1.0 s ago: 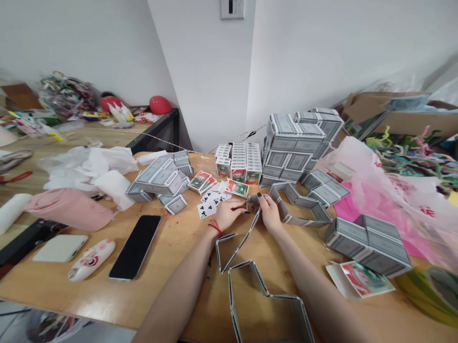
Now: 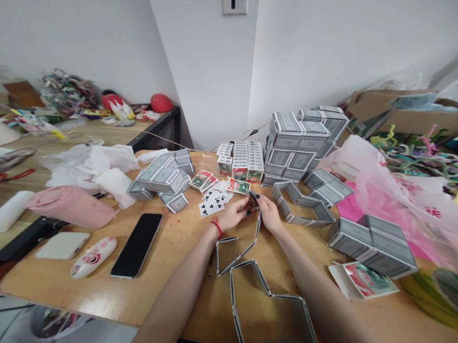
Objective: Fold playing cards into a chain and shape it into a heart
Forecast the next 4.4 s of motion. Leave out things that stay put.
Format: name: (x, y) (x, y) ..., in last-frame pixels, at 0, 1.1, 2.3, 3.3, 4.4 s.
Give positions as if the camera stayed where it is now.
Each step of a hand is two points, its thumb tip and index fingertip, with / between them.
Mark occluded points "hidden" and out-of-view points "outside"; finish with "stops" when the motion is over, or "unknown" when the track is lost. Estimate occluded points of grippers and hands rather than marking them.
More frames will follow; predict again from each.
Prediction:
chain of folded grey-backed cards: (250, 242) (248, 245) (246, 246) (244, 248) (243, 248)
left hand: (251, 214)/(254, 196) (242, 197)/(246, 196) (246, 205)/(248, 205) stops
right hand: (257, 198)/(250, 196) (255, 204)/(253, 203) (253, 207)/(254, 207) (251, 209)/(253, 210) (249, 208)/(254, 210)

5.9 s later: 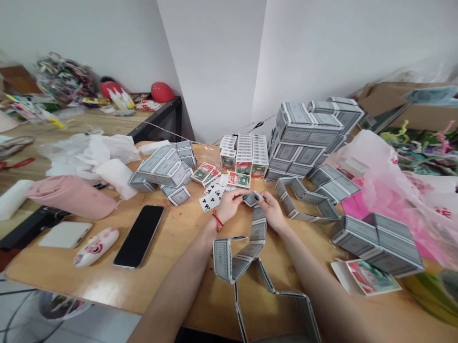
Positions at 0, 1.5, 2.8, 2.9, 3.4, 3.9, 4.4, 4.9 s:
chain of folded grey-backed cards: (250, 245) (267, 248) (267, 246) (268, 246) (272, 245) (271, 246) (269, 249) (265, 252)

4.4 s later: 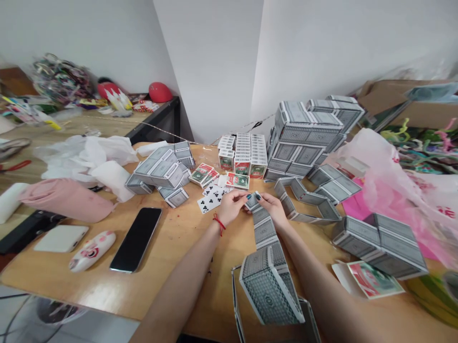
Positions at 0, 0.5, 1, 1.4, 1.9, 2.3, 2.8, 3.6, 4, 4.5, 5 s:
chain of folded grey-backed cards: (268, 252) (264, 255) (264, 253) (263, 252) (264, 250) (267, 250) (274, 247) (282, 237) (265, 243) (255, 238) (260, 253)
left hand: (249, 198)/(251, 196) (251, 197)/(253, 196) (252, 196)/(255, 195) (253, 197)/(255, 197) (250, 199)/(256, 195) (250, 200)/(256, 197) (250, 201)/(256, 196) (249, 201)/(257, 195) (254, 204)/(255, 191) (257, 206)/(254, 192) (250, 207)/(252, 191)
right hand: (257, 198)/(252, 198) (255, 200)/(250, 203) (255, 199)/(251, 202) (255, 200)/(250, 202) (256, 199)/(252, 203) (258, 199)/(254, 202) (260, 199)/(255, 202) (263, 197)/(258, 199) (264, 194)/(262, 196) (264, 196)/(258, 200) (268, 192)/(259, 194)

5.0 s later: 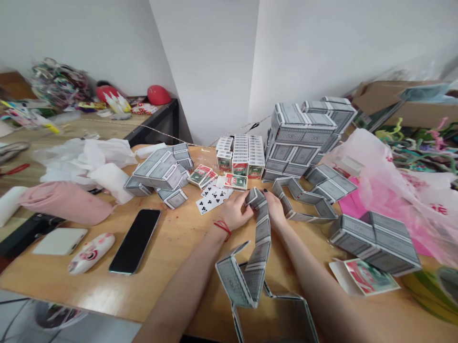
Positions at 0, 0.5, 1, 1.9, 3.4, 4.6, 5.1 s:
chain of folded grey-backed cards: (258, 252) (248, 232) (242, 228) (246, 244) (243, 256) stops
clubs playing card: (206, 204) (206, 204) (206, 204) (206, 204) (232, 208) (261, 187) (243, 193)
left hand: (248, 207)/(250, 192) (238, 195)/(243, 191) (218, 184)/(230, 185) (220, 187)/(228, 187) (224, 188)/(226, 194) (227, 189)/(225, 195) (214, 183)/(219, 188)
right hand: (265, 192)/(256, 194) (272, 194)/(264, 192) (282, 192)/(271, 188) (273, 190)/(269, 183) (243, 212)/(240, 213) (273, 192)/(269, 199) (250, 201)/(250, 196)

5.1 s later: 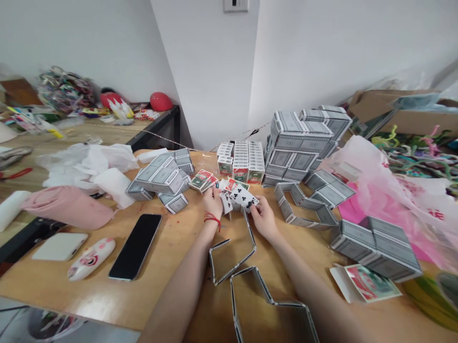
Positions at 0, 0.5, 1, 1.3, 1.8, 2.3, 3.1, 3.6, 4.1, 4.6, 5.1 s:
black-pip playing card: (225, 203) (222, 202) (235, 183) (243, 187) (240, 196) (242, 198) stops
left hand: (215, 188)/(220, 193) (217, 186)/(222, 195) (226, 171)/(227, 183) (239, 171)/(239, 179) (244, 187)/(244, 187) (240, 195)/(235, 201) (242, 195)/(239, 202) (242, 196)/(237, 202) stops
right hand: (251, 206)/(251, 201) (249, 205)/(248, 208) (250, 201)/(249, 202) (251, 198)/(251, 200) (260, 193)/(256, 196) (255, 198)/(253, 199) (255, 200)/(253, 199) (257, 197)/(253, 199) stops

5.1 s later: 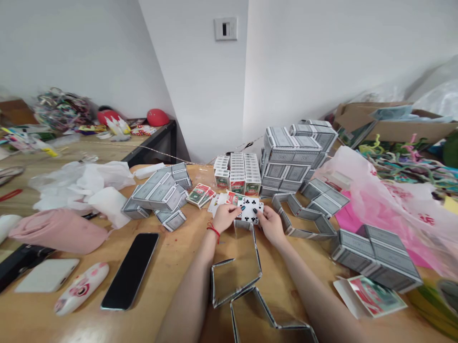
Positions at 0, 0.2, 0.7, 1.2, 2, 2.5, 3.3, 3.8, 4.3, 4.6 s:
left hand: (243, 209)/(233, 218) (243, 209)/(233, 218) (243, 209)/(233, 218) (243, 209)/(233, 218) (238, 208)/(241, 206) (238, 209)/(241, 205) (247, 212)/(248, 213) (249, 210)/(246, 215) stops

